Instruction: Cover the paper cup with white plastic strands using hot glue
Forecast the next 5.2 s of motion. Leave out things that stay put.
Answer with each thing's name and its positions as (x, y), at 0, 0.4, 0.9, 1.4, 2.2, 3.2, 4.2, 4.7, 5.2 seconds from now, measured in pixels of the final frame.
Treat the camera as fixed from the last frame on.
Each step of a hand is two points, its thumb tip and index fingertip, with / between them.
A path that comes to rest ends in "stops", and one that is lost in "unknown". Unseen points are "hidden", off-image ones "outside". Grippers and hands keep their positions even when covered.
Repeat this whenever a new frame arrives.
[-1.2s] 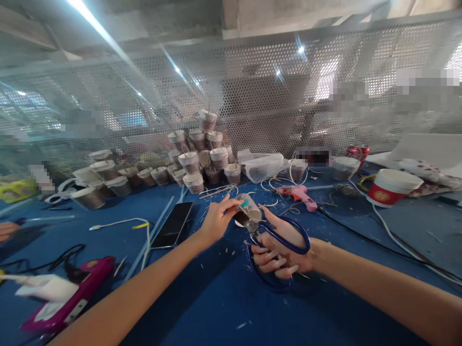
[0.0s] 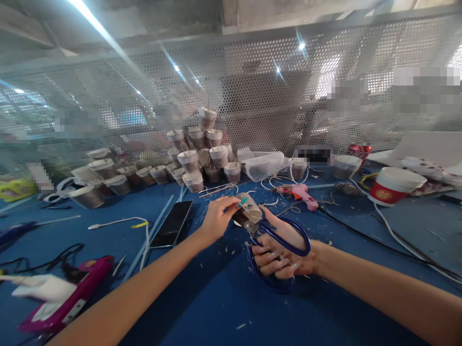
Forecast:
blue-handled scissors: (265, 241) (265, 241) (266, 241) (268, 253) (265, 260) stops
brown paper cup: (248, 210) (248, 209) (248, 209) (246, 212) (261, 246) (257, 236) (207, 189) stops
left hand: (239, 203)/(244, 206) (240, 204)/(245, 207) (241, 204)/(245, 208) (239, 196)/(243, 202) (269, 207)/(267, 213) (249, 186)/(251, 185) (230, 190)/(240, 179) (253, 185)/(252, 180) (247, 178)/(249, 180)
right hand: (259, 211)/(268, 247) (260, 213)/(267, 249) (265, 208)/(268, 249) (254, 233)/(276, 270) (268, 228)/(274, 203) (349, 191)/(338, 172) (286, 189)/(292, 186) (290, 183)/(299, 182) (283, 187)/(292, 184)

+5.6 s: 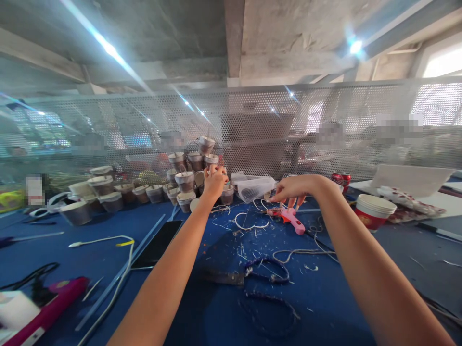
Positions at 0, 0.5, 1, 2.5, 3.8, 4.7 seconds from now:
pink hot glue gun: (289, 217) (289, 217) (289, 217) (289, 217) (285, 209) (275, 165)
white plastic strand: hidden hidden (279, 192) (287, 182) (230, 258) (219, 262)
left hand: (226, 182)/(227, 185) (219, 158)/(220, 160) (212, 158)/(215, 158) (195, 157)/(200, 157) (239, 204)/(242, 205) (237, 203)/(236, 205)
right hand: (267, 204)/(277, 204) (253, 181)/(259, 173) (264, 176)/(275, 187) (288, 186)/(304, 193) (272, 210)/(282, 207) (273, 176)/(276, 177)

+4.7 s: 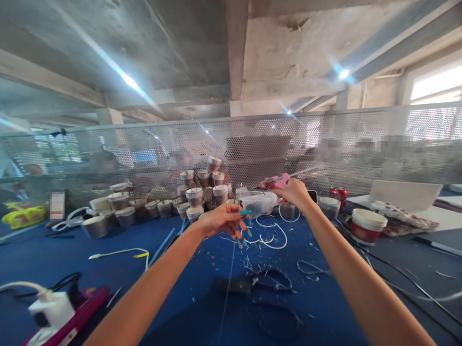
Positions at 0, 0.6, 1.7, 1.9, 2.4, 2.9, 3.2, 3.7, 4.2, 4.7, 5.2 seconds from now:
pink hot glue gun: (276, 183) (271, 169) (271, 178) (273, 209) (278, 230) stops
white plastic strand: (232, 266) (228, 262) (228, 269) (235, 304) (259, 316) stops
left hand: (246, 216)/(244, 218) (240, 208)/(240, 211) (242, 217)/(243, 218) (248, 245)/(246, 248) (260, 267)/(258, 275) stops
right hand: (275, 192)/(278, 193) (269, 180)/(276, 172) (268, 191)/(274, 187) (271, 220)/(276, 221) (274, 241)/(281, 232) (275, 243)/(281, 234) stops

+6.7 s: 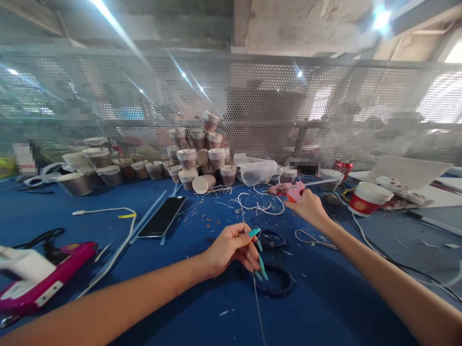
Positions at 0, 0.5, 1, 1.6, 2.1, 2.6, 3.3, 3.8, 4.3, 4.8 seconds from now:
white plastic strand: (255, 284) (267, 281) (271, 210) (306, 225) (307, 233) (287, 228) (280, 225) stops
left hand: (257, 234)/(254, 241) (255, 219)/(250, 226) (268, 196)/(264, 198) (306, 242)/(310, 233) (305, 244)/(307, 237) (265, 210)/(268, 206) (248, 215)/(249, 204) (243, 206)/(245, 206) (248, 220)/(257, 206) (243, 206)/(248, 206)
right hand: (286, 202)/(296, 198) (273, 197)/(276, 213) (276, 194)/(280, 207) (308, 201)/(298, 204) (291, 198)/(295, 197) (291, 199)/(294, 197) (289, 194)/(293, 197) stops

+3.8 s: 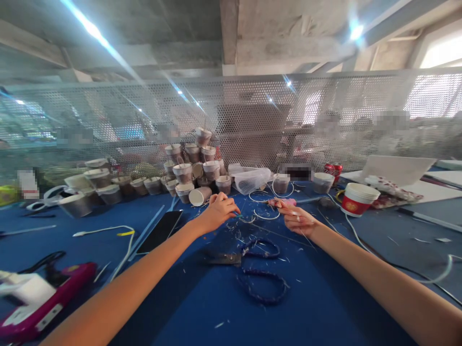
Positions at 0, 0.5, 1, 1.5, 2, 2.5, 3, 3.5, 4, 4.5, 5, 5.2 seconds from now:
white plastic strand: (273, 232) (274, 233) (275, 232) (275, 233) (273, 233) (273, 232) (265, 204) (263, 203) (274, 200) (270, 203) stops
left hand: (237, 216)/(239, 216) (243, 229)/(250, 215) (237, 216)/(243, 215) (238, 221)/(238, 215) (237, 221)/(237, 210) (236, 214)/(238, 216) (242, 207)/(239, 208) (242, 203)/(243, 204) (233, 220)/(236, 217) (236, 215)/(239, 198) (252, 231)/(252, 214) (248, 238)/(252, 227)
right hand: (280, 202)/(281, 204) (279, 203)/(280, 205) (279, 203)/(281, 206) (279, 204)/(281, 206) (278, 203)/(280, 206) (277, 203)/(280, 205) (260, 204)/(263, 213) (258, 206)/(261, 212) (267, 201)/(274, 207) (265, 201)/(270, 208) (265, 205)/(267, 206) (263, 206)/(267, 207)

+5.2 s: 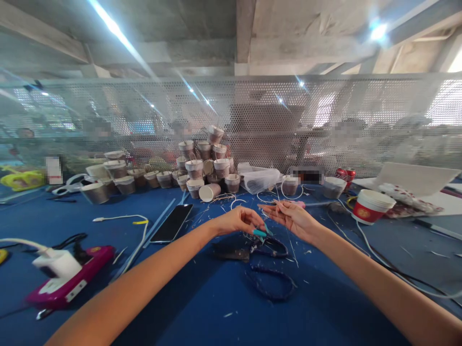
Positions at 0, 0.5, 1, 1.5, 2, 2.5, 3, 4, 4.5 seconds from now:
white plastic strand: (280, 205) (282, 187) (267, 200) (271, 216) stops
left hand: (258, 234)/(262, 224) (236, 211)/(240, 200) (238, 213)/(238, 199) (242, 219)/(242, 202) (242, 221)/(242, 201) (242, 220)/(242, 201) (242, 221)/(243, 201) (244, 222)/(245, 203) (244, 224)/(245, 205)
right hand: (273, 205)/(277, 207) (281, 195)/(283, 205) (275, 206)/(271, 211) (289, 211)/(281, 213) (292, 219)/(284, 222) (292, 219)/(286, 223) stops

